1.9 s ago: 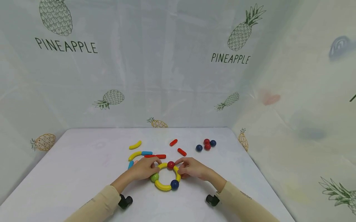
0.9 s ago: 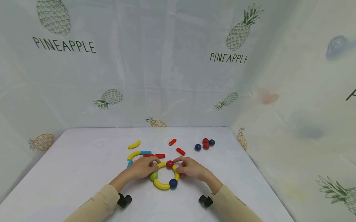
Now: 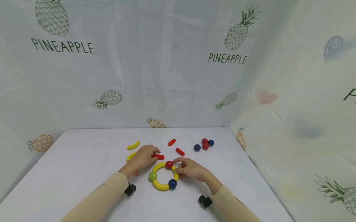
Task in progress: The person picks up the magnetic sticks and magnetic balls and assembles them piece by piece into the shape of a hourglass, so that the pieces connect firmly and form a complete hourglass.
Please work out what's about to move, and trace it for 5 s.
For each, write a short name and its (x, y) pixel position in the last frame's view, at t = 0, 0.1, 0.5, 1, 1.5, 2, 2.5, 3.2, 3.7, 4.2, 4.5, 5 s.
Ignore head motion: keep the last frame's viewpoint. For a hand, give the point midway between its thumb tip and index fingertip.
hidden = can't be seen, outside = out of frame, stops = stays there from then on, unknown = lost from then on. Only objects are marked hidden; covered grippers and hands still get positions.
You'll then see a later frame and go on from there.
short red magnetic stick: (159, 157) (159, 158) (159, 157) (159, 155) (160, 151) (161, 155) (167, 157) (169, 159) stops
left hand: (158, 159) (158, 160) (158, 161) (158, 159) (158, 156) (160, 158) (166, 160) (169, 161) (169, 161) (169, 161) (159, 158) (144, 156)
right hand: (173, 170) (173, 170) (173, 170) (173, 170) (173, 170) (173, 170) (173, 170) (174, 171) (174, 166) (172, 159) stops

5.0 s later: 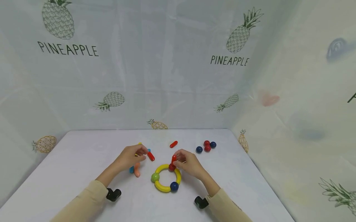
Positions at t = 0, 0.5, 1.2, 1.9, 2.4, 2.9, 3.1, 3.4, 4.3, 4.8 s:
short red magnetic stick: (174, 160) (177, 160) (181, 159) (181, 159) (181, 159) (181, 159) (181, 159) (181, 160) stops
short red magnetic stick: (151, 157) (151, 157) (151, 157) (156, 157) (159, 162) (160, 164) (161, 165) (161, 163) (164, 157) (164, 157)
left hand: (146, 157) (151, 158) (151, 159) (156, 160) (158, 165) (160, 168) (161, 169) (161, 166) (164, 160) (154, 154)
right hand: (174, 162) (177, 162) (181, 161) (181, 161) (181, 161) (181, 161) (181, 161) (181, 162) (181, 165) (181, 165)

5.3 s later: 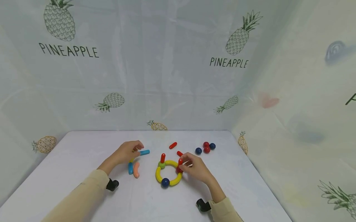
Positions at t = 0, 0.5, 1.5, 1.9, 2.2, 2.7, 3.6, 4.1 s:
short light blue magnetic stick: (145, 152) (145, 152) (147, 152) (148, 149) (148, 150) (154, 157) (165, 173) (165, 173)
left hand: (141, 153) (145, 154) (146, 155) (147, 152) (147, 153) (154, 161) (166, 176) (165, 176)

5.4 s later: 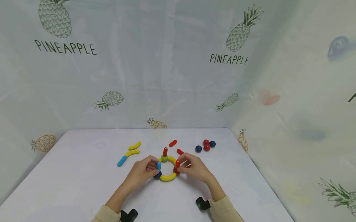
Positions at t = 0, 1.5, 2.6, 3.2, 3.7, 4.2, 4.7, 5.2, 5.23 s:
dark blue magnetic ball: (199, 149) (196, 151) (179, 147) (166, 147) (167, 148) (167, 153) (165, 156) stops
left hand: (159, 170) (158, 170) (159, 169) (159, 168) (159, 166) (160, 163) stops
right hand: (178, 168) (197, 154) (179, 149) (166, 149) (167, 151) (167, 156) (166, 160) (168, 160) (169, 160)

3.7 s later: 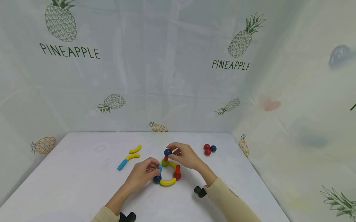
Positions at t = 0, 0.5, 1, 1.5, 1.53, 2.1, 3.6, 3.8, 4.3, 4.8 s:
dark blue magnetic ball: (168, 152) (168, 157) (166, 161) stops
left hand: (159, 170) (161, 167) (163, 166) (163, 167) (163, 167) (164, 167) (164, 167) (164, 168) (164, 168) (147, 160)
right hand: (168, 154) (168, 160) (167, 164) (169, 164) (170, 164) (176, 171) (170, 167) (169, 165) stops

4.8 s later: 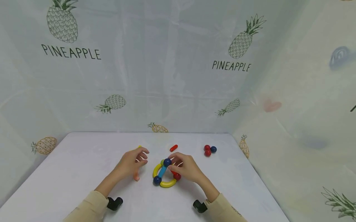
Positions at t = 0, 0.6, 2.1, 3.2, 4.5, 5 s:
short light blue magnetic stick: (123, 164) (123, 163) (155, 154) (163, 151) stops
short red magnetic stick: hidden hidden hidden hidden (182, 158) (181, 150)
left hand: (147, 160) (125, 167) (155, 154) (162, 151) stops
right hand: (168, 166) (168, 166) (167, 163) (170, 161) (182, 160) (180, 152)

